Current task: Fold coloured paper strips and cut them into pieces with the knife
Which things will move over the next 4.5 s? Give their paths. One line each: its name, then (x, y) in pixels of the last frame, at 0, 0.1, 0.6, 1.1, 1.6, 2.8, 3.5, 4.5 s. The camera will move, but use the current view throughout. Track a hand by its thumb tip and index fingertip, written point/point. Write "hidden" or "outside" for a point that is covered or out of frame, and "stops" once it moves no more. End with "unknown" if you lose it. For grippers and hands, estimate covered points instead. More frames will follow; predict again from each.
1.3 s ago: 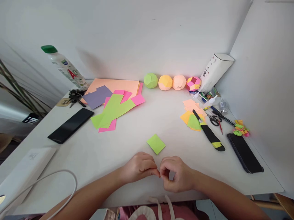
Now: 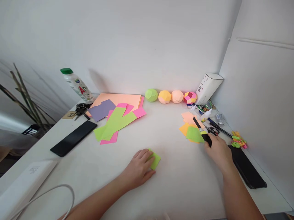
black and yellow utility knife: (207, 138) (200, 139) (186, 164) (185, 162) (185, 163) (180, 165) (175, 161) (165, 155)
left hand: (153, 169)/(156, 160) (153, 169)/(156, 160) (152, 169)/(156, 158) (153, 170)/(156, 158) (153, 169)/(156, 158) (159, 202)/(161, 159) stops
right hand: (206, 142)/(205, 135) (202, 144)/(197, 135) (196, 166)/(180, 161) (196, 166)/(180, 160) (196, 166)/(180, 160) (191, 172)/(178, 165) (185, 167)/(174, 160) (173, 160)/(166, 152)

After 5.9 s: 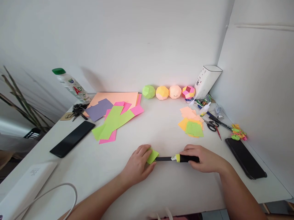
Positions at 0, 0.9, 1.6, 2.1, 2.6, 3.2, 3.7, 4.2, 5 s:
black and yellow utility knife: (182, 158) (184, 160) (183, 160) (182, 163) (179, 162) (174, 159) (170, 156) (167, 155) (170, 154)
left hand: (153, 162)/(155, 152) (151, 159)/(155, 151) (153, 165)/(155, 152) (161, 192)/(159, 154) (161, 195)/(158, 154) (161, 194)/(158, 154) stops
right hand: (192, 161)/(177, 155) (195, 163)/(179, 157) (193, 164)/(178, 157) (191, 169)/(179, 163) (188, 165)/(174, 159) (183, 163)/(172, 157) (179, 159)/(169, 153) (174, 158)/(166, 152) (176, 157)/(168, 150)

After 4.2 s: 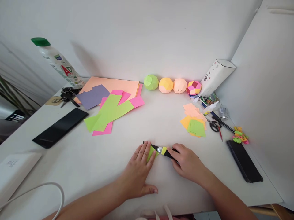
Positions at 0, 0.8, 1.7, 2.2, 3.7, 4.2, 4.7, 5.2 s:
black and yellow utility knife: (167, 153) (171, 153) (180, 144) (182, 157) (180, 155) (182, 158) (180, 159) (180, 160)
small folded green paper square: (151, 153) (152, 154) (153, 155) (149, 147) stops
left hand: (158, 193)/(157, 152) (157, 191)/(158, 153) (150, 162)/(155, 154) (148, 154)/(150, 148) (148, 152)/(150, 149) (145, 150)/(150, 149) (146, 150)/(150, 150) (151, 158)/(150, 151)
right hand: (175, 157)/(166, 150) (177, 156)/(168, 148) (185, 149)/(178, 140) (192, 161)/(178, 154) (189, 159)/(176, 152) (192, 162)/(178, 154) (189, 164)/(175, 155) (189, 166)/(176, 157)

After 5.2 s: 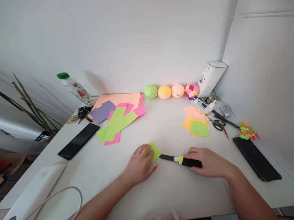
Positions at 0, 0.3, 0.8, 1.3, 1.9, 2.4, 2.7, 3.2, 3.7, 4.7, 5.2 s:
black and yellow utility knife: (185, 162) (185, 164) (184, 163) (181, 161) (179, 157) (174, 153) (174, 153) (189, 147) (185, 155) (183, 152) (182, 153)
left hand: (157, 162)/(155, 155) (154, 156)/(156, 155) (153, 156)/(153, 156) (153, 156)/(153, 156) (153, 156)/(153, 156) (153, 156)/(153, 157) (153, 156)/(153, 157) (158, 161)/(155, 151) (155, 157)/(156, 147) (152, 156)/(149, 157) (152, 158)/(149, 157)
right hand: (195, 167)/(181, 159) (195, 169)/(182, 163) (192, 168)/(181, 161) (189, 165)/(178, 158) (185, 162)/(176, 155) (181, 157)/(173, 150) (180, 157)/(173, 150) (196, 151)/(185, 145) (194, 159)/(181, 153) (192, 157)/(180, 151) (192, 157)/(180, 151)

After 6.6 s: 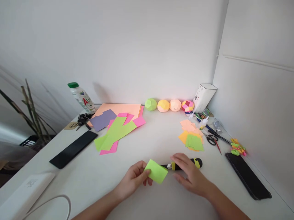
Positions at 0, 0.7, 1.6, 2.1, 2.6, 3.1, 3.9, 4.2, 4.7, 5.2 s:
black and yellow utility knife: (178, 166) (180, 164) (180, 164) (198, 151) (203, 156) stops
small folded green paper square: (156, 172) (198, 140) stops
green paper strip: (120, 133) (118, 133) (112, 131) (160, 154) (168, 174) (164, 174) (161, 173) stops
left hand: (151, 169)/(147, 175) (126, 143)/(125, 140) (130, 144)/(121, 133) (156, 192)/(159, 169) (165, 215)/(167, 201) (164, 199)/(160, 204) (163, 200)/(164, 194) (164, 199)/(164, 185) stops
right hand: (176, 174)/(170, 161) (201, 144)/(200, 144) (179, 163)/(173, 159) (196, 152)/(192, 148) (174, 166)/(174, 172) (170, 167)/(165, 158) (167, 166)/(163, 165) (167, 166)/(162, 164) stops

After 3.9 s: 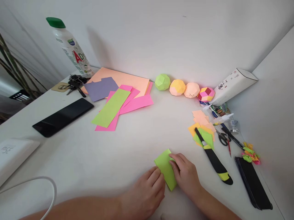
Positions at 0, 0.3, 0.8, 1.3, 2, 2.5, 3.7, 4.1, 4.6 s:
left hand: (163, 192)/(164, 186) (164, 191)/(166, 178) (165, 193)/(164, 177) (165, 193)/(165, 176) (165, 193)/(165, 175) (165, 193)/(165, 175) (161, 205)/(167, 178) (159, 214)/(169, 182) outside/(172, 183)

